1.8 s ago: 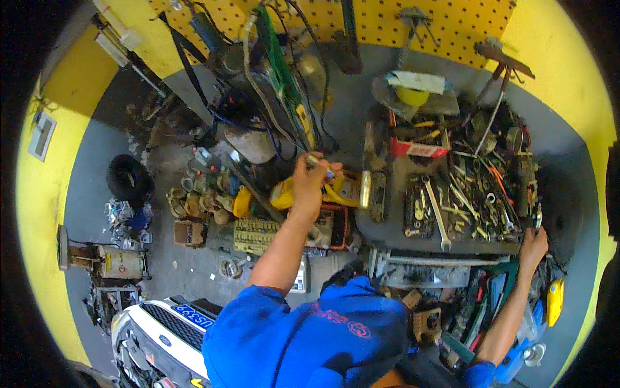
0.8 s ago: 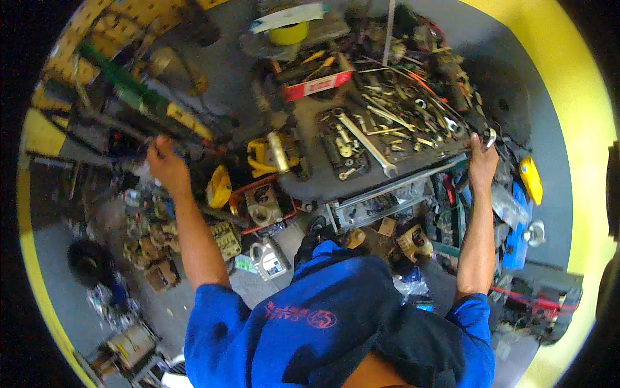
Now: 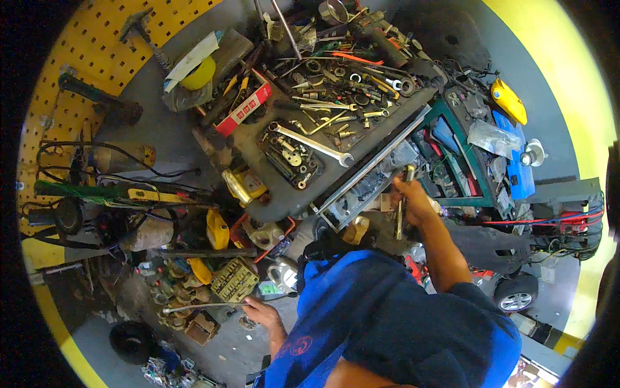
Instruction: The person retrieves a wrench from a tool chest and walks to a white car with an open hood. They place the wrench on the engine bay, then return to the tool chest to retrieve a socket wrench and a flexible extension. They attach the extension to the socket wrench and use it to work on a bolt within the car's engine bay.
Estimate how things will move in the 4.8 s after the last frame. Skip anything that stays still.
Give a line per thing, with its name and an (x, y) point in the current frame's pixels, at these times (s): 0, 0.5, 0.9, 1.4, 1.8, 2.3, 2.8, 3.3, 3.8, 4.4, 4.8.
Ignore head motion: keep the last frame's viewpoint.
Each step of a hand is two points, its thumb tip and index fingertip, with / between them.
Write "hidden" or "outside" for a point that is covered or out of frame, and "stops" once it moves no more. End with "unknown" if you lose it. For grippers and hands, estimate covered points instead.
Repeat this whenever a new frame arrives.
chrome ratchet wrench: (403, 197) (348, 234) (399, 220) (457, 260) (448, 286) (423, 327) (391, 346) outside outside outside outside
long flexible metal rod tool: (225, 305) (295, 177) (356, 156) (483, 208) (467, 250) (443, 300) (435, 331) outside outside outside outside
left hand: (246, 298)/(251, 299) (325, 232)/(320, 225) (390, 184)/(389, 181) (361, 215)/(359, 219) (265, 142)/(264, 160) (273, 149)/(262, 135) (430, 172)/(426, 164) (469, 339)/(473, 334) outside outside outside
right hand: (396, 179)/(396, 186) (335, 251)/(325, 226) (393, 213)/(397, 190) (458, 248)/(461, 250) (444, 284)/(446, 289) (415, 326)/(415, 330) (396, 337)/(392, 341) outside outside outside outside

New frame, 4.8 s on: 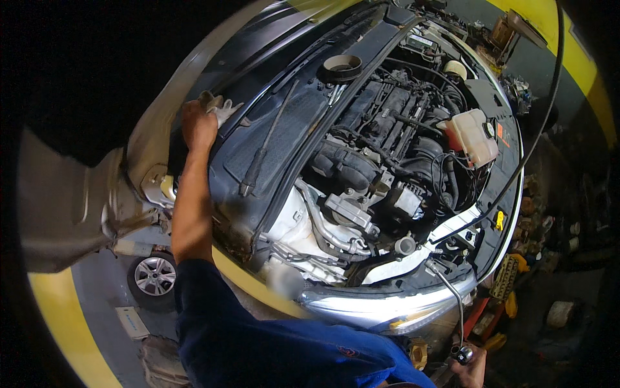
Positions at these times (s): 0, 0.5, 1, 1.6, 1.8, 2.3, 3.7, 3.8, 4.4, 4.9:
chrome ratchet wrench: (463, 356) (464, 347) (458, 351) (444, 355) (451, 358) (481, 342) outside outside outside outside
long flexible metal rod tool: (459, 299) (455, 294) (456, 299) (425, 303) (429, 312) (462, 292) outside outside outside outside
dirty white work gloves: (219, 109) hidden hidden (302, 82) (305, 180) (353, 377) hidden hidden hidden hidden
left hand: (206, 110)/(200, 103) (318, 79)/(310, 69) (353, 54)/(347, 46) (326, 45)/(317, 37) (313, 117)/(303, 111) (347, 309)/(348, 303) outside outside outside outside
right hand: (453, 363)/(457, 349) (451, 357)/(464, 342) (444, 359)/(460, 341) (437, 360)/(442, 350) (439, 368)/(447, 355) (472, 350)/(475, 341) outside outside outside outside

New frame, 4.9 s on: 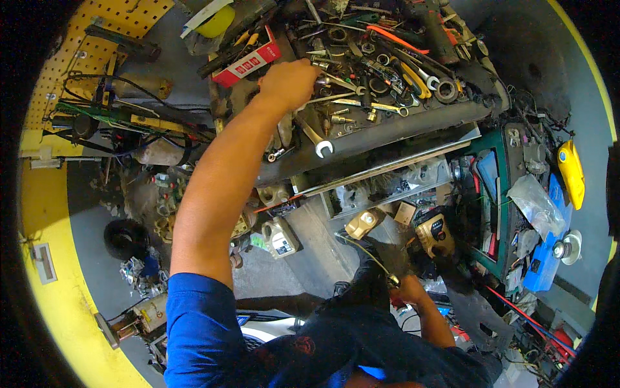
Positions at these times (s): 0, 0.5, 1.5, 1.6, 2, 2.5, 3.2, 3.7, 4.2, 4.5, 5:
chrome ratchet wrench: (396, 282) (388, 272) (289, 256) (288, 272) (302, 303) (320, 296) (345, 285) (345, 310) (351, 313) (350, 318) (344, 298)
long flexible metal rod tool: (373, 257) (357, 248) (261, 270) (258, 285) (276, 310) (296, 312) (317, 285) (317, 307) (322, 310) (320, 314) (315, 301)
dirty white work gloves: (285, 126) (250, 203) outside outside outside outside outside outside outside outside outside
short metal socket extension: (318, 78) (227, 164) outside outside outside outside outside hidden hidden hidden hidden
left hand: (306, 85)/(310, 76) (245, 158)/(237, 160) outside outside outside outside outside outside outside outside outside
right hand: (392, 291)/(397, 288) (386, 283)/(392, 278) (299, 260)/(300, 257) (298, 273)/(298, 271) (311, 304)/(308, 301) (324, 319)/(323, 308) (355, 295)/(358, 280) (355, 314)/(358, 311) (359, 317)/(361, 313) (358, 322)/(361, 319) (347, 302)/(345, 299)

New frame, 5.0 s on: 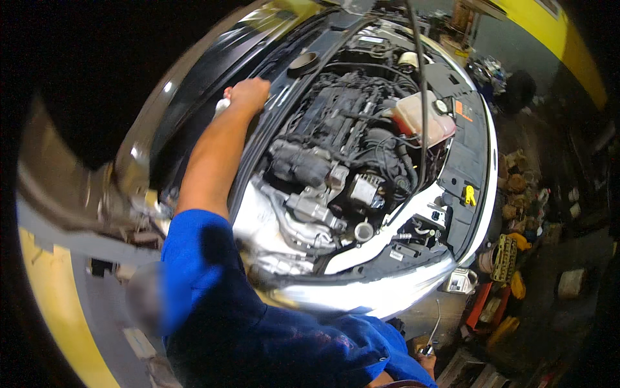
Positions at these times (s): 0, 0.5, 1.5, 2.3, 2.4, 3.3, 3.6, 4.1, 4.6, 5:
chrome ratchet wrench: (426, 352) (431, 355) (440, 361) hidden hidden (192, 275) (133, 232) (104, 198) (110, 174) (94, 158)
long flexible metal rod tool: (437, 323) (447, 329) (453, 328) hidden hidden (180, 258) (122, 217) (94, 189) (105, 167) (88, 153)
chrome deep socket: hidden hidden hidden hidden hidden hidden (130, 230) (101, 198) (109, 175) (91, 158)
dirty white work gloves: (224, 106) (238, 115) (265, 133) (226, 385) (231, 384) (137, 296) (115, 259) (135, 224) (135, 219) hidden
short metal socket extension: hidden hidden hidden (206, 381) (210, 377) (131, 288) (109, 253) (129, 211) (133, 209) (118, 217)
left hand: (258, 95)/(260, 93) (265, 101)/(265, 98) (271, 94)/(269, 93) (207, 374)/(209, 375) (208, 370)/(214, 372) (131, 283)/(134, 286) (109, 248)/(112, 250) (129, 209)/(132, 213) (133, 207)/(134, 211) (118, 214)/(119, 218)
right hand: (420, 351)/(423, 350) (431, 354)/(440, 350) (431, 366)/(438, 364) (417, 335)/(422, 335) (409, 334)/(415, 334) (189, 280)/(194, 275) (130, 234)/(132, 230) (102, 202)/(104, 200) (109, 177)/(110, 176) (91, 160)/(94, 160)

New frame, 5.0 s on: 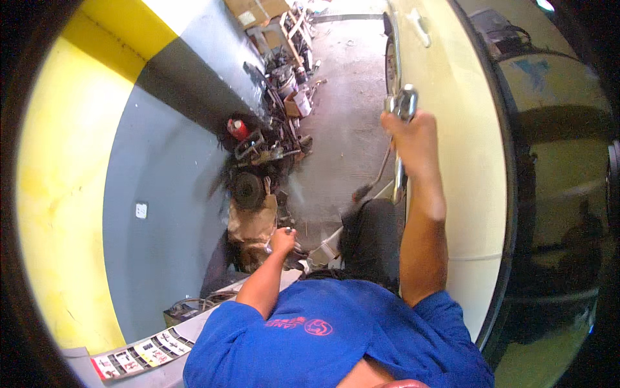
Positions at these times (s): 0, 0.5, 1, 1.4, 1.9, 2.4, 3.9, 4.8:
chrome ratchet wrench: (405, 131) (378, 83) (360, 22) outside outside outside outside outside
long flexible metal rod tool: (397, 63) (373, 43) outside outside outside outside outside outside
chrome deep socket: (389, 105) (369, 75) (353, 19) outside outside hidden hidden hidden
short metal socket extension: (289, 231) (263, 157) (294, 83) (312, 48) outside outside outside outside
left hand: (295, 231)/(289, 233) (269, 154)/(266, 161) (261, 205)/(257, 207) (315, 48)/(312, 51) outside outside outside outside
right hand: (387, 116)/(392, 128) (365, 80)/(370, 86) (352, 22)/(356, 25) outside outside outside outside outside

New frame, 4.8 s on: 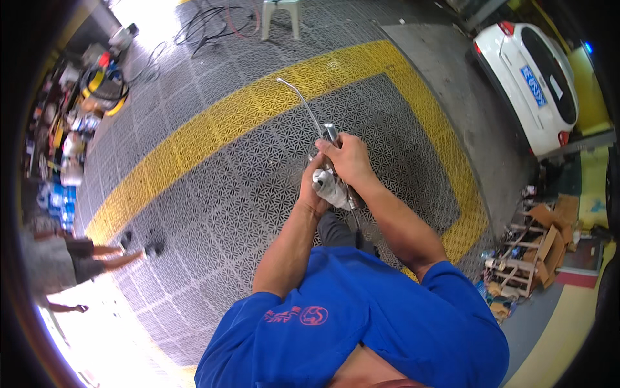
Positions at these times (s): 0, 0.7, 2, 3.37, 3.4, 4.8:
chrome ratchet wrench: (339, 155) (384, 48) outside outside outside outside
long flexible metal rod tool: (312, 113) (367, 33) outside outside outside outside
dirty white work gloves: (330, 188) (386, 66) outside hidden hidden hidden
left hand: (321, 153)/(337, 149) (383, 49)/(391, 53) outside outside outside outside
right hand: (318, 142)/(333, 151) (382, 35)/(384, 47) outside outside outside outside

